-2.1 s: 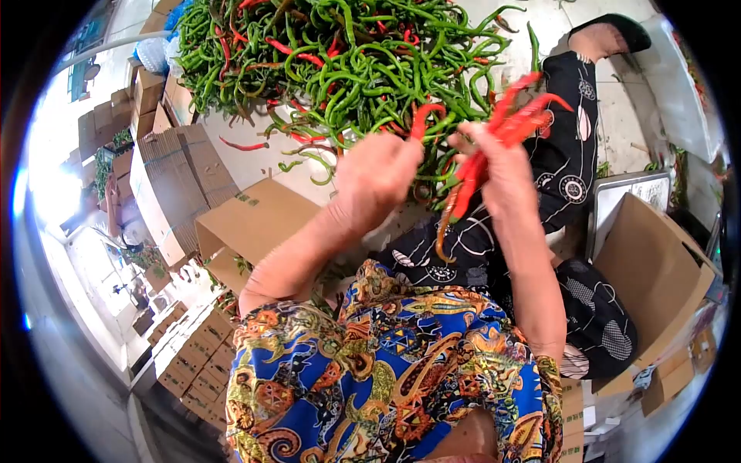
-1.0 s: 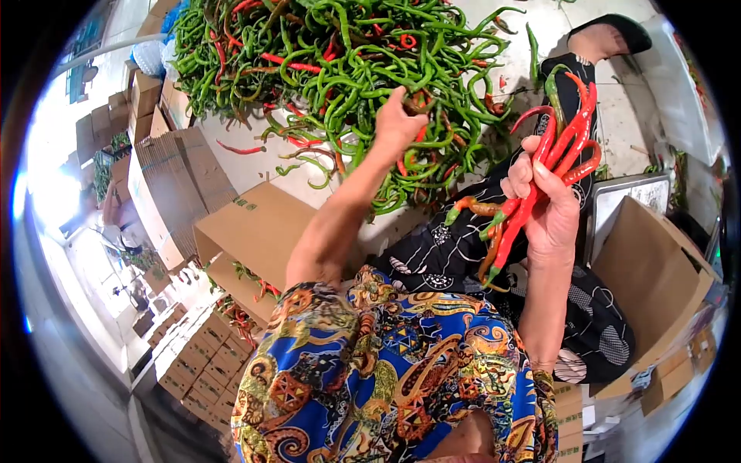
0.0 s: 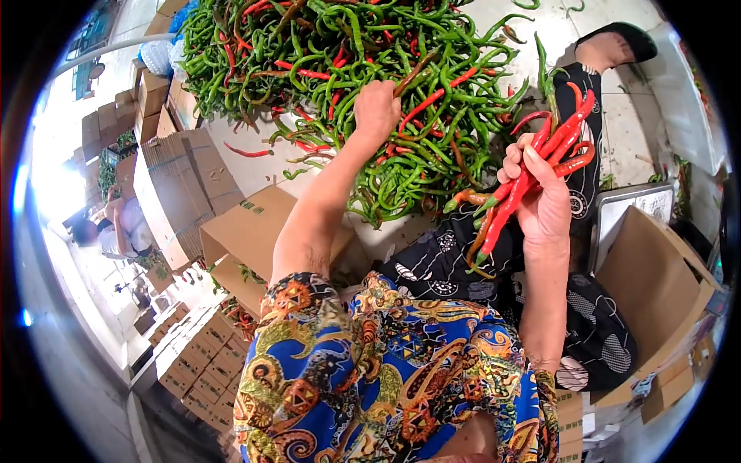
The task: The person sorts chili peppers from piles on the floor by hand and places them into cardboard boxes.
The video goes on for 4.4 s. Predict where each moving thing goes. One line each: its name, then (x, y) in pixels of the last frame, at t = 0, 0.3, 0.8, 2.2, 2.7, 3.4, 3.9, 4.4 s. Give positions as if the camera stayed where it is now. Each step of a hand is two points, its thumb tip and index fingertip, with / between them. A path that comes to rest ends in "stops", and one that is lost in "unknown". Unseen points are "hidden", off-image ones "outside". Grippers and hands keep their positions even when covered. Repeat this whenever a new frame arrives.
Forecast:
bunch of red chili peppers: (533, 171) (526, 163) (496, 151) (622, 259) (613, 264) (604, 259) (594, 266) (599, 267)
brownish-red chili pepper: (415, 73) (426, 71) (498, 116) (626, 266) (611, 278) (587, 267) (570, 270) (574, 268)
long red chili pepper: (433, 97) (433, 97) (481, 96) (680, 241) (660, 267) (628, 276) (596, 269) (605, 278)
left hand: (395, 94)/(390, 85) (411, 98)/(404, 92) (464, 151)/(462, 134) (617, 39)/(617, 45) (555, 151)/(563, 141) (636, 218)/(627, 205) (606, 202)/(605, 211) (569, 232)/(562, 250)
right hand: (531, 153)/(524, 142) (522, 145)/(517, 135) (483, 131)/(484, 124) (647, 261)/(651, 224) (638, 265)/(641, 235) (623, 252)/(622, 220) (619, 249)/(613, 226) (623, 250)/(624, 236)

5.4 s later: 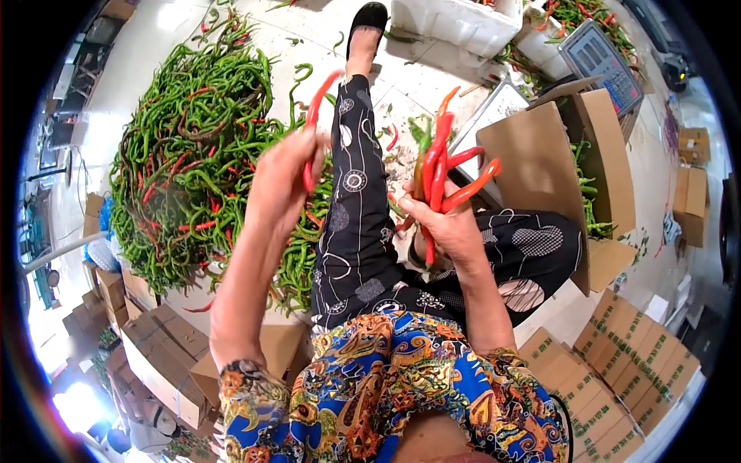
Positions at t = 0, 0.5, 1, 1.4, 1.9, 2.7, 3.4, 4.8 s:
bunch of red chili peppers: (438, 179) (441, 160) (425, 181) (464, 170) (440, 193) (418, 218) (428, 190) (408, 178)
brownish-red chili pepper: hidden hidden hidden hidden (414, 196) (398, 216) (368, 175) hidden
deep red chili pepper: hidden (473, 175) (389, 159) (325, 167) hidden hidden hidden hidden
left hand: (308, 127)/(327, 135) (393, 147)/(394, 130) (386, 153)/(388, 146) (333, 133)/(346, 132) (397, 67)/(398, 75) (381, 215)/(386, 213) (358, 202)/(361, 203) (389, 166)/(389, 165)
right hand: (407, 203)/(410, 188) (427, 185)/(438, 161) (395, 190)/(392, 174) (437, 167)/(435, 164) (459, 148)/(444, 148) (443, 162)/(430, 155) (415, 175)/(413, 170) (383, 195)/(392, 172)

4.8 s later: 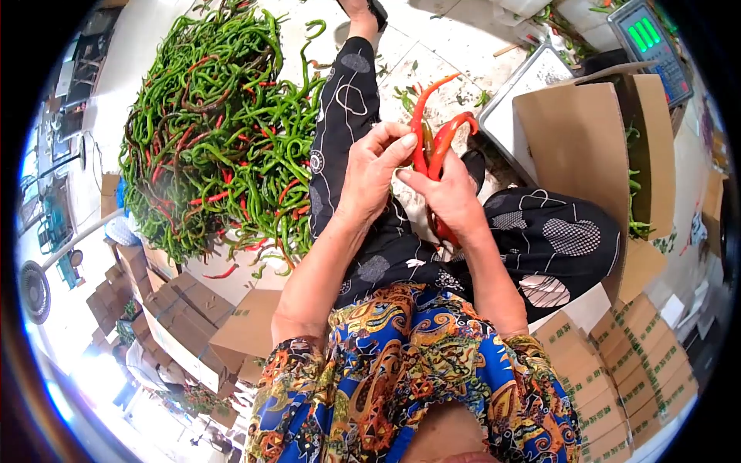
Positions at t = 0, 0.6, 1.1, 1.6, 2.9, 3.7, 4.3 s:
bunch of red chili peppers: (433, 162) (420, 189) (325, 225) (238, 301) (255, 345) (237, 360) (237, 360)
left hand: (412, 139)/(412, 137) (433, 190)/(434, 163) (319, 200)/(347, 162) (239, 283)/(242, 239) (264, 337)/(261, 347) (322, 220)/(319, 210) (318, 248)/(309, 235)
right hand: (404, 172)/(416, 144) (442, 140)/(426, 141) (383, 201)/(375, 191) (363, 206)/(356, 196) (386, 183)/(376, 176) (347, 201)/(335, 190) (317, 177)/(313, 176)

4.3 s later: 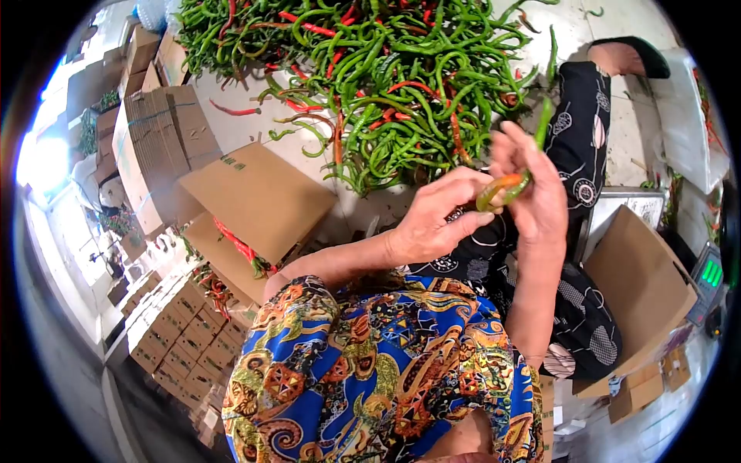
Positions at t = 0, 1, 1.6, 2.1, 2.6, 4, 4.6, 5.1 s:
green and orange chili peppers: (519, 179) (508, 149) (435, 147) (493, 161) hidden hidden hidden hidden
left hand: (482, 206)/(488, 187) (412, 119)/(406, 114) (411, 179)/(405, 166) (366, 146)/(370, 143) (324, 97)/(327, 94) (453, 136)/(462, 121) (362, 81)/(360, 86) (420, 152)/(421, 135)
right hand: (536, 145)/(516, 129) (518, 128)/(505, 117) (421, 157)/(423, 144) (503, 133)/(491, 130) (708, 178)/(703, 170) (479, 99)/(459, 97) (476, 101)/(468, 103) (461, 101)/(456, 102)

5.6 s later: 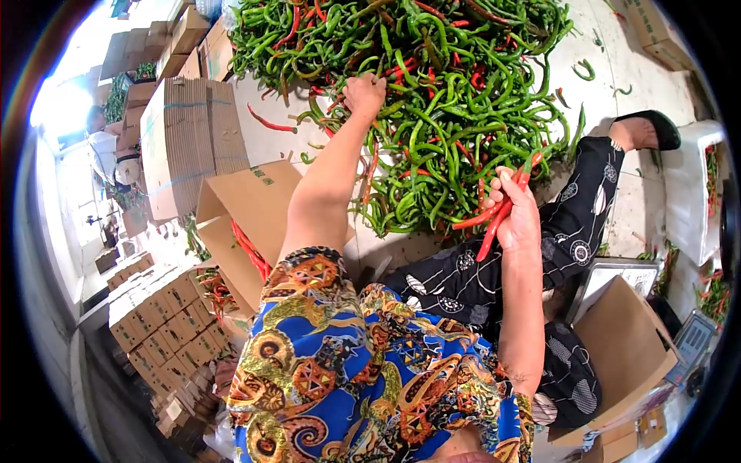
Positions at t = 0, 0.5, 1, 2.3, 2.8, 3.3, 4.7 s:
green chili pepper: hidden (388, 93) (471, 165) hidden hidden hidden hidden
thick green chili pepper: hidden hidden hidden hidden (382, 129) (392, 105) hidden
left hand: (386, 82)/(375, 84) (385, 107)/(383, 103) (434, 169)/(430, 169) (380, 107)/(371, 101) (385, 118)/(392, 123) (397, 147)/(401, 143) (630, 138)/(624, 127)
right hand: (505, 173)/(500, 169) (503, 173)/(497, 168) (496, 173)/(490, 170) (499, 172)/(494, 168) (500, 172)/(495, 168) (500, 174)/(495, 170) (592, 282)/(590, 270)

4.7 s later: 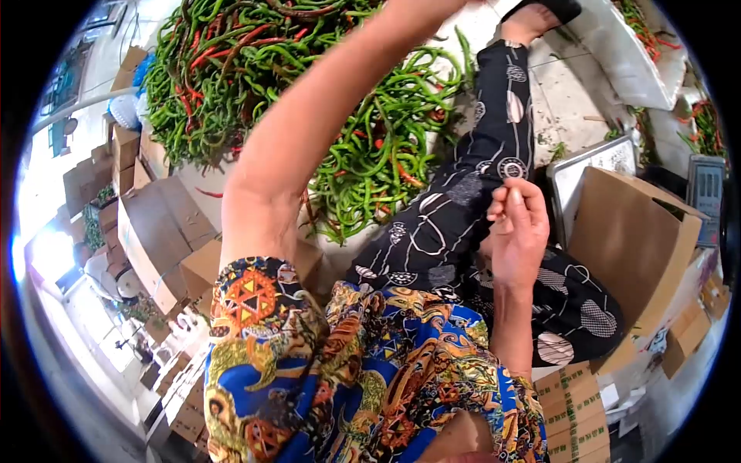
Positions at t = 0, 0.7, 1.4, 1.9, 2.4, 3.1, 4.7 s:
curved dark green chili pepper: hidden (379, 95) (322, 71) (332, 47) (358, 48) hidden hidden
left hand: (466, 23)/(460, 18) (368, 109)/(362, 100) (296, 76)/(295, 71) (306, 63)/(301, 56) (340, 54)/(339, 49) outside (275, 87)/(281, 86)
right hand: (517, 192)/(508, 180) (464, 175)/(455, 166) (466, 181)/(456, 170) (461, 182)/(451, 172) (462, 183)/(451, 172) (464, 183)/(452, 171) (411, 153)/(401, 150)

